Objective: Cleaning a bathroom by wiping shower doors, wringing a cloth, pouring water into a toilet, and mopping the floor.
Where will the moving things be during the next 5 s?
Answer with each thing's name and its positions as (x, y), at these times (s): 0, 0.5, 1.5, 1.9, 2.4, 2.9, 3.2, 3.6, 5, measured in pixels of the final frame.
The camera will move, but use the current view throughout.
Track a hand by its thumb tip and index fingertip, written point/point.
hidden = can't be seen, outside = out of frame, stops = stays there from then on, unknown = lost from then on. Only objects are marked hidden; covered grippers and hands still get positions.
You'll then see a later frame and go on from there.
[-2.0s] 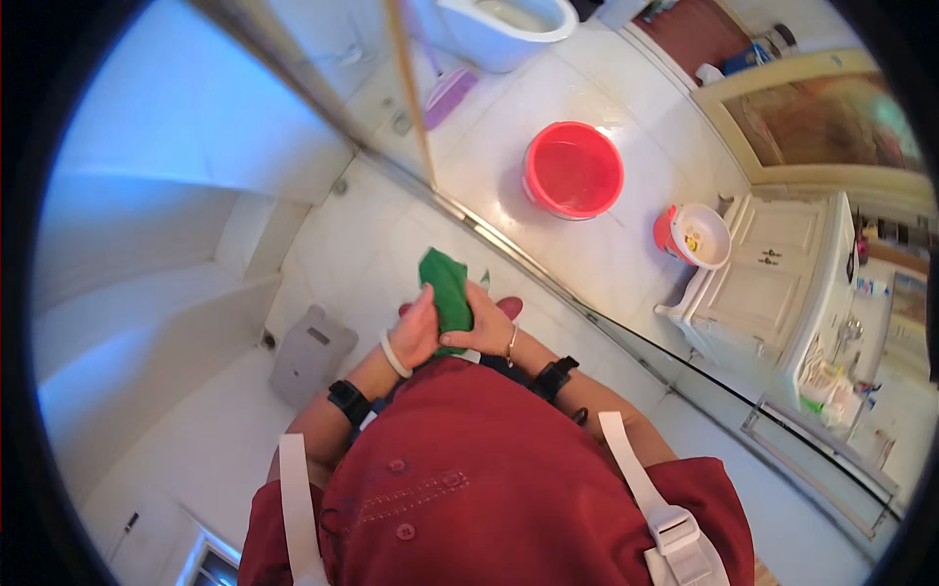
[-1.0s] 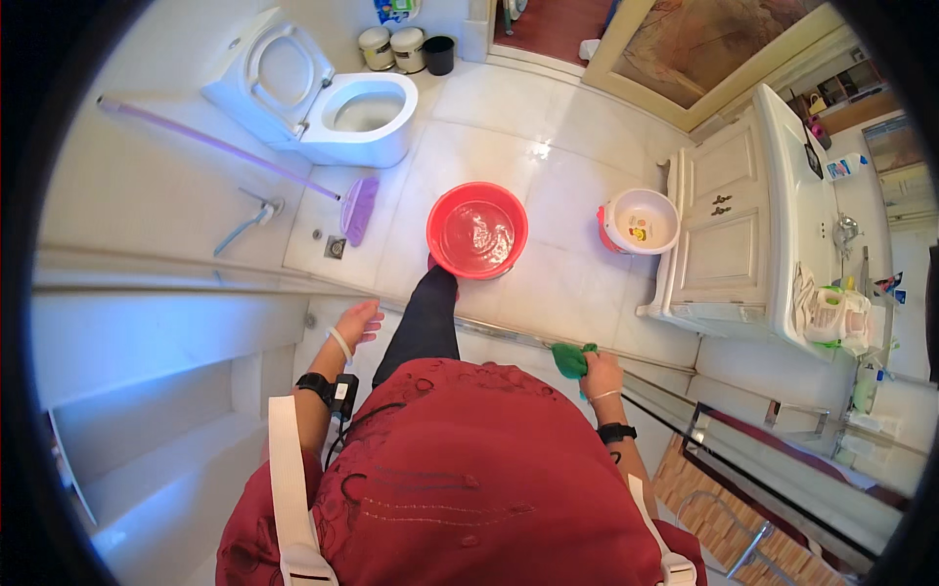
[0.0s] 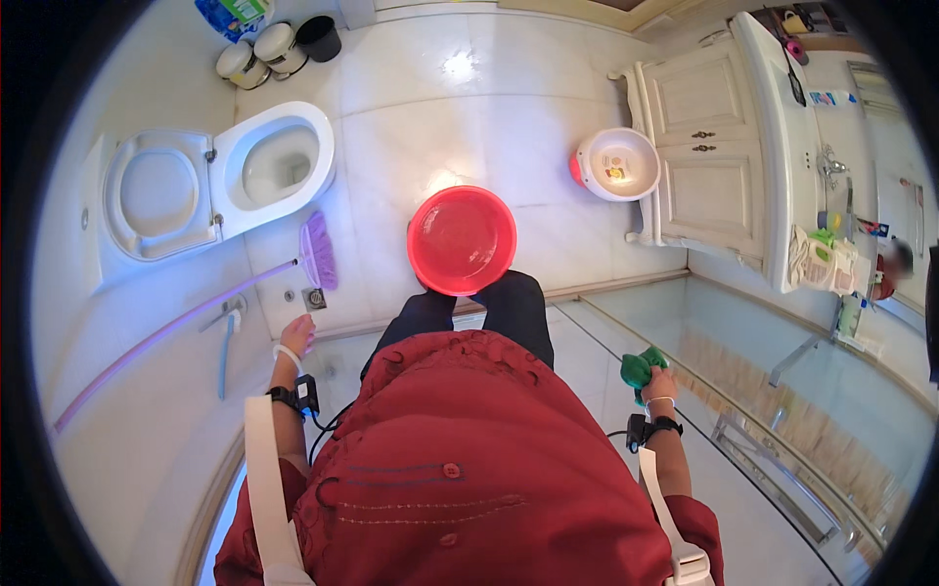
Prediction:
green cleaning cloth: (640, 369) (631, 360) (600, 345) (585, 345) (542, 426) (628, 252) (625, 253) (610, 240) (598, 224)
sliding glass shower door with metal handle: (726, 454) (726, 454) (726, 454) (726, 454) (726, 454) (650, 467) (662, 446) (650, 444) (533, 467)
left hand: (309, 317)/(312, 317) (293, 257)/(294, 254) (479, 222)/(467, 217) (454, 173)/(439, 173) (548, 150)/(544, 149) (639, 255)/(636, 272) (636, 252)/(633, 269) (618, 247)/(619, 253) (610, 224)/(601, 234)
right hand: (650, 381)/(650, 370) (638, 378)/(637, 365) (603, 352)/(596, 345) (584, 359)/(583, 353) (545, 434)/(545, 427) (589, 416)/(587, 425) (609, 424)/(614, 421) (593, 427)/(596, 423) (478, 445)/(476, 450)

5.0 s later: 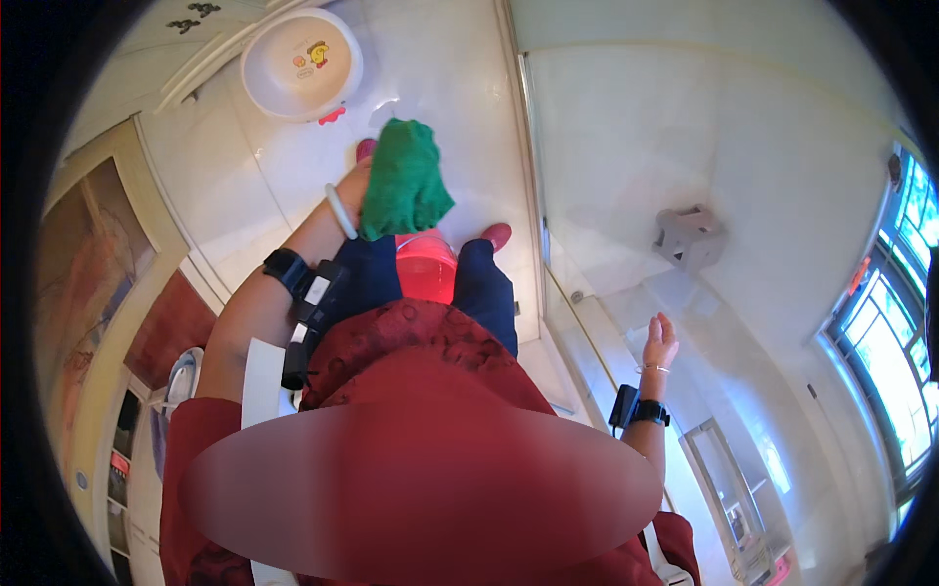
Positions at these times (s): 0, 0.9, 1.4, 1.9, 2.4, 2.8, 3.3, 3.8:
green cleaning cloth: (403, 180) (555, 220) (530, 176) (522, 48) (533, 86) (518, 62) (557, 216) (553, 185)
sliding glass shower door with metal handle: (704, 293) (594, 130) stops
left hand: (399, 160)/(418, 158) (486, 224)/(485, 210) (486, 217)/(489, 203) (489, 207)/(492, 193) (489, 190)/(492, 177) (482, 190)/(484, 177) (482, 173)/(487, 162) (489, 172)/(495, 161)
right hand: (655, 320)/(661, 313) (554, 231)/(555, 229) (541, 177)/(541, 173) (542, 71)/(541, 68) (543, 76)/(548, 74) (539, 98)/(544, 94) (571, 246)/(573, 241) (570, 226)/(573, 224)

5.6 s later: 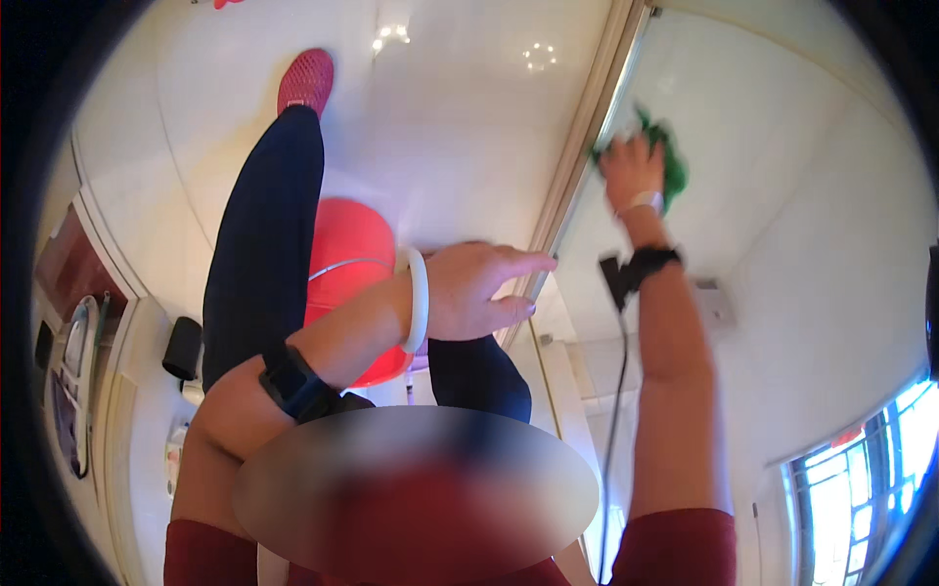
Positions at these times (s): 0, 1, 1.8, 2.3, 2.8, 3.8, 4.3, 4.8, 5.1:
green cleaning cloth: (653, 158) hidden (702, 47) (706, 9) outside hidden (663, 138) (683, 54) outside
left hand: (525, 301)/(551, 257) (555, 169)/(577, 111) outside outside outside outside outside outside outside

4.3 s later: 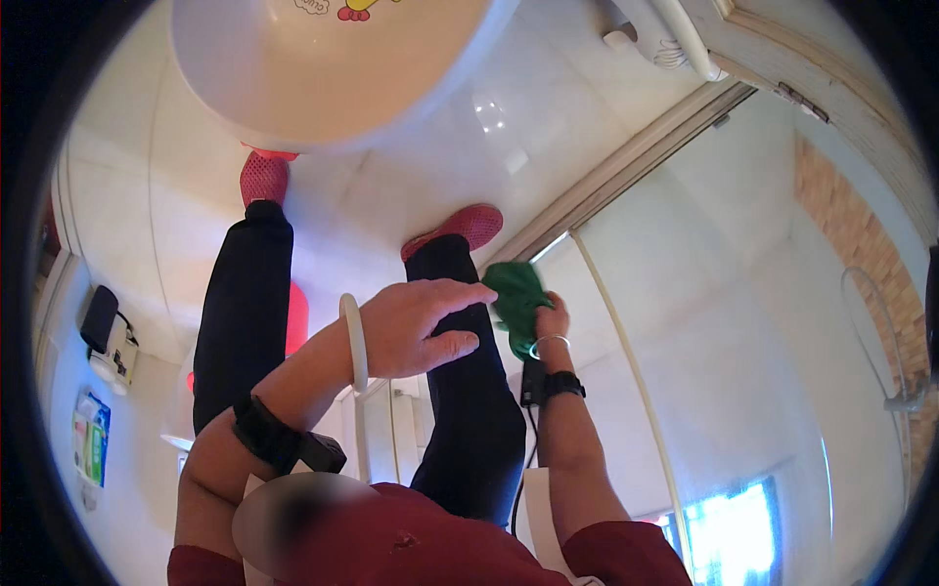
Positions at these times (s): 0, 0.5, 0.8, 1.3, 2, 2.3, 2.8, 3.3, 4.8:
green cleaning cloth: (516, 302) (563, 246) (649, 235) (638, 166) (559, 214) (529, 314) (456, 475) (378, 426) (277, 358)
left hand: (473, 340)/(489, 295) (468, 346)/(487, 300) (466, 345)/(482, 300) (441, 377)/(466, 315) (414, 349)/(435, 292) (399, 307)/(416, 261) (116, 223)/(134, 175) unknown
right hand: (551, 306)/(551, 290) (585, 267)/(578, 252) (652, 236)/(652, 213) (666, 167)/(669, 160) (561, 222)/(566, 218) (550, 309)/(551, 309) (473, 503)/(468, 493) (398, 478)/(394, 472) (192, 445)/(192, 429)

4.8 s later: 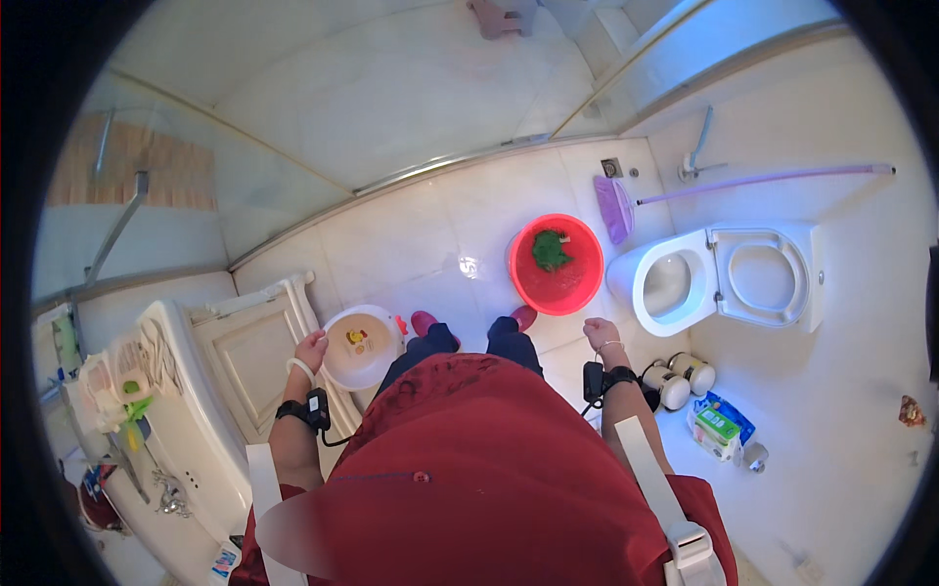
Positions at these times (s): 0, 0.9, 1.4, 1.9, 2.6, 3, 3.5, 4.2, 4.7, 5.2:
green cleaning cloth: (550, 251) (550, 251) (550, 251) (542, 264) (534, 262) (539, 258) (535, 259) (558, 260) (565, 266) (546, 265)
left hand: (325, 339)/(323, 331) (489, 214)/(474, 231) (525, 203)/(519, 204) (540, 252)/(535, 257) (524, 254)/(520, 250) (520, 256)/(515, 265) (515, 250)/(505, 241) (546, 249)/(550, 267) (549, 259)/(551, 261) (546, 244)/(545, 265)
right hand: (588, 326)/(587, 323) (617, 325)/(619, 316) (558, 293)/(565, 275) (548, 278)/(551, 271) (540, 282)/(546, 280) (537, 261)/(539, 262) (543, 286)/(546, 282) (551, 276)/(552, 270) (582, 270)/(573, 264) (548, 258)/(559, 252)

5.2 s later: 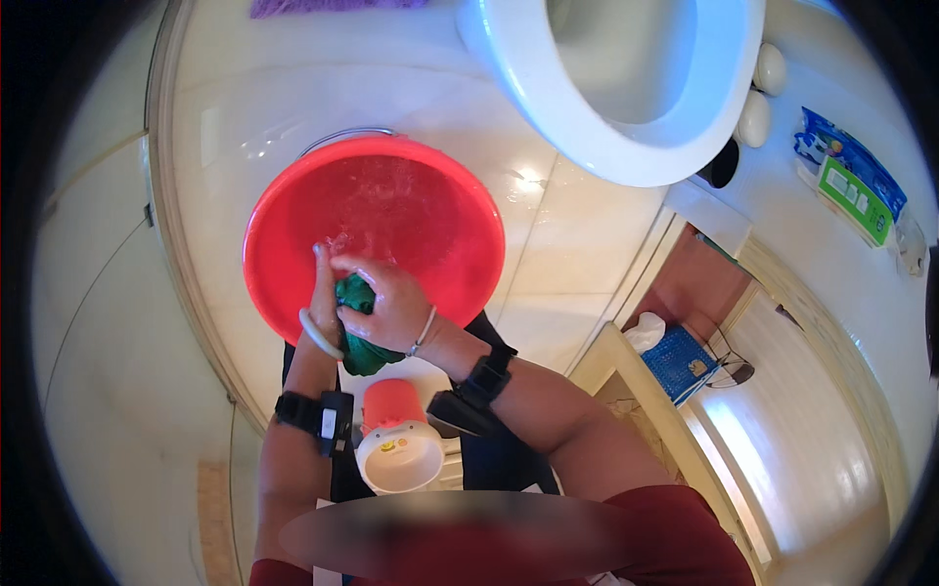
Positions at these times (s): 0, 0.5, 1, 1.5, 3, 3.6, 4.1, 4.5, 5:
green cleaning cloth: (361, 319) (381, 308) (354, 321) (365, 344) (411, 367) (416, 349) (342, 372) (278, 332) (319, 449)
red plastic bucket with metal handle: (376, 242) (376, 242) (376, 242) (376, 242) (376, 242) (376, 242) (376, 242) (384, 239) (395, 292)
left hand: (323, 246)/(369, 251) (353, 284)/(378, 267) (306, 313)/(360, 275) (402, 366)/(394, 344) (461, 399)/(475, 380) (477, 370)/(483, 357) (402, 395)/(422, 366) (283, 288)/(269, 243) (309, 408)/(307, 365)
right hand: (345, 312)/(341, 264) (373, 283)/(361, 241) (353, 311)/(352, 284) (425, 275)/(409, 273) (382, 338)/(378, 349) (376, 324)/(371, 332) (362, 294)/(347, 258) (478, 265)/(495, 241) (512, 264)/(517, 252)

